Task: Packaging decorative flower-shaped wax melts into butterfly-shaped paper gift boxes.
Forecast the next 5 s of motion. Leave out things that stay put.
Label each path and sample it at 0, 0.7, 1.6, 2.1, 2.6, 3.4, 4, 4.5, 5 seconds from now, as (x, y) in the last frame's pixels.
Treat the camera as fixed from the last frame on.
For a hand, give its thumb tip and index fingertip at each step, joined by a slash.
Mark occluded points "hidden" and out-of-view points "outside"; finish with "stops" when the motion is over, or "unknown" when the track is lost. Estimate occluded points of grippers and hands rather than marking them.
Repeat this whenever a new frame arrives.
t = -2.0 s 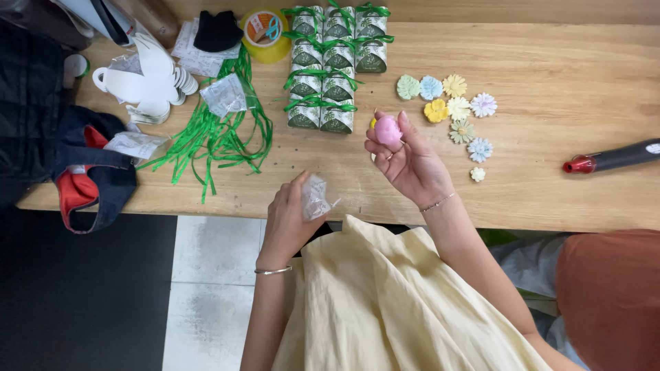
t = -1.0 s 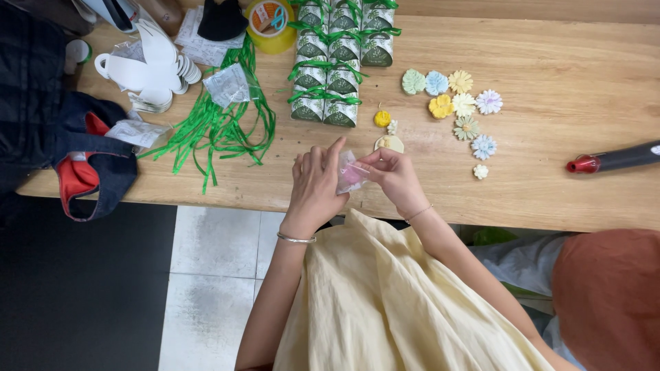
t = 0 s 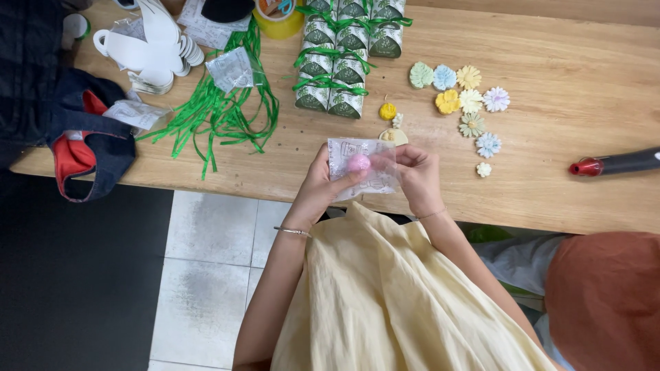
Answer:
pink wax melt: (358, 165) (344, 160) (375, 167) (383, 176) (375, 167) (380, 162) (383, 162) (379, 166) (357, 159)
small printed clear plastic bag: (363, 166) (354, 154) (376, 160) (388, 161) (376, 153) (382, 152) (383, 158) (376, 162) (356, 157)
left hand: (363, 172)/(352, 146) (350, 152)/(342, 129) (369, 152)/(367, 159) (392, 186)/(390, 146) (381, 174)/(373, 143) (361, 155)/(360, 146) (361, 154)/(353, 153) (389, 179)/(362, 129) (357, 171)/(329, 137)
right hand: (379, 160)/(379, 156) (392, 161)/(389, 152) (394, 157)/(398, 146) (405, 143)/(401, 143) (407, 146)/(405, 158) (416, 143)/(410, 151) (414, 141)/(412, 144) (408, 134)/(405, 144) (377, 155)/(366, 148)

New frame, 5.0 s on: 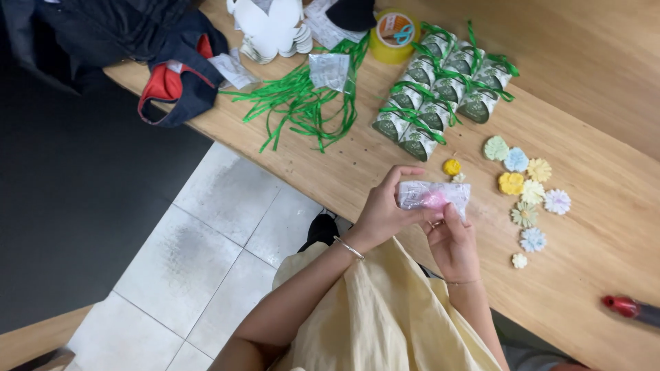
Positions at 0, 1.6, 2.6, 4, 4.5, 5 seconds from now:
pink wax melt: (434, 201) (425, 211) (398, 207) hidden hidden hidden
small printed clear plastic bag: (434, 199) (427, 207) (397, 211) (407, 198) hidden hidden
green and white butterfly-shaped paper gift box: (268, 26) (278, 25) (397, 204) stops
left hand: (437, 212)/(421, 170) (294, 36)/(296, 33) (381, 240)/(392, 239) (389, 232)/(412, 217) (406, 217)/(396, 204) (398, 221)/(399, 195)
right hand: (451, 206)/(441, 195) (434, 206)/(428, 201) (390, 205)/(403, 203) (420, 182)/(435, 170) (417, 206)/(415, 198) (415, 210)/(414, 205)

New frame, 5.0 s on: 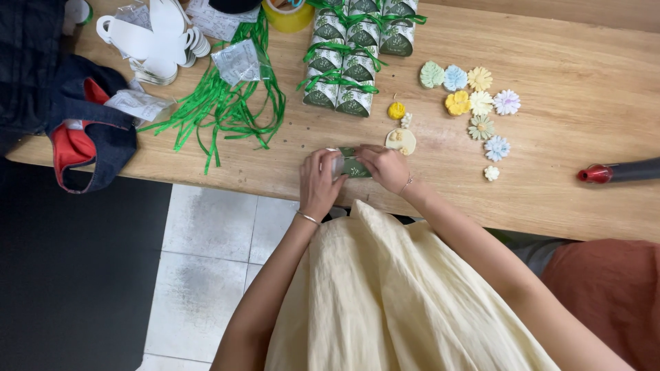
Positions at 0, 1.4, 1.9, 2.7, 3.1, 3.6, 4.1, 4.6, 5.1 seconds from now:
green and white butterfly-shaped paper gift box: (352, 163) (360, 162) (365, 167) (365, 165) (361, 161) (363, 160) (354, 164) (366, 154) (470, 69)
left hand: (347, 178)/(335, 154) (357, 173)/(349, 155) (355, 166)/(355, 159) (358, 163)/(352, 157) (360, 164)/(353, 159) (357, 166)/(350, 157) (359, 181)/(346, 160) (351, 180)/(344, 165) (347, 175)/(344, 168)
right hand: (360, 161)/(357, 156) (365, 169)/(363, 153) (366, 168)/(367, 158) (399, 160)/(410, 146) (376, 166)/(376, 154) (367, 170)/(364, 159) (357, 172)/(356, 159) (354, 168)/(353, 153) (475, 95)/(473, 86)

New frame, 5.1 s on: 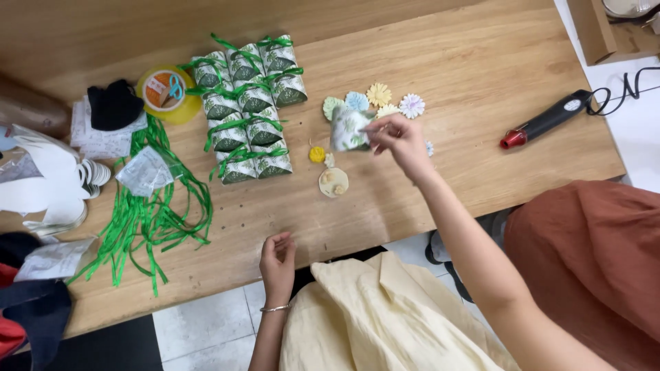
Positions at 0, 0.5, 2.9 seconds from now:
green and white butterfly-shaped paper gift box: (351, 129) (338, 42) (302, 89)
left hand: (292, 242)/(287, 236) (289, 236)/(289, 232) (78, 214)/(74, 218)
right hand: (373, 135)/(369, 128) (349, 45)/(346, 39) unknown

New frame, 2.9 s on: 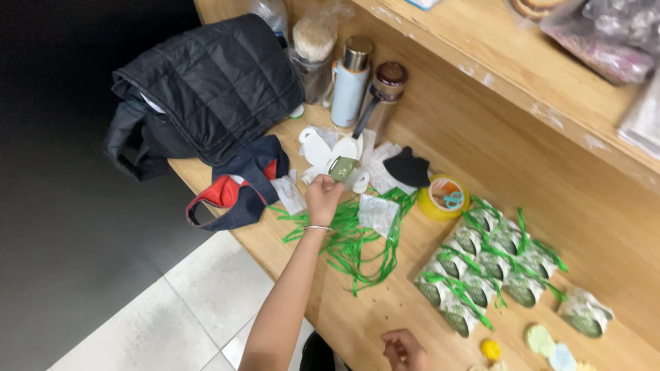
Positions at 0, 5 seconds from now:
green and white butterfly-shaped paper gift box: (338, 162) (415, 329)
left hand: (342, 186)/(336, 185) (403, 348)/(420, 300)

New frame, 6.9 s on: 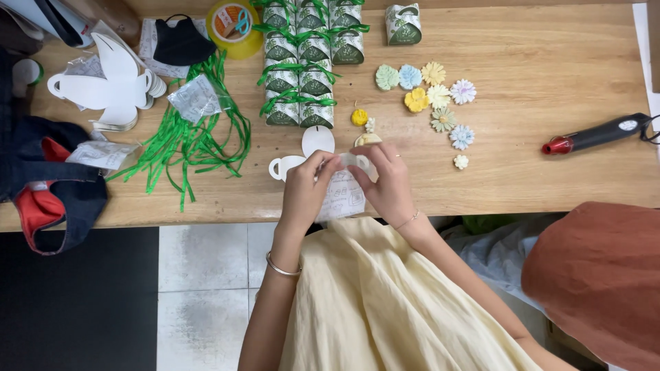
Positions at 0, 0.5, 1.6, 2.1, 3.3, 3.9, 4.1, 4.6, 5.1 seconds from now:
small printed clear plastic bag: (342, 188) (340, 188) (349, 190) (346, 183) (311, 198) (304, 195) (305, 198) stops
yellow wax flower with wick: (359, 116) (359, 116) (359, 116) (359, 116) (361, 116) (347, 123) (341, 127) (339, 131) (349, 123)
left hand: (340, 161)/(337, 158) (331, 159)/(337, 154) (353, 175)/(359, 161) (350, 231)/(340, 146) (325, 216)/(299, 173) (319, 212)/(291, 169) (321, 214)/(294, 171) stops
right hand: (353, 169)/(355, 160) (331, 195)/(336, 165) (339, 207)/(338, 191) (348, 223)/(345, 217) (356, 126)/(364, 108) (345, 131)/(350, 113) (340, 138)/(343, 125) (344, 144)/(342, 119) (359, 134)/(347, 108)

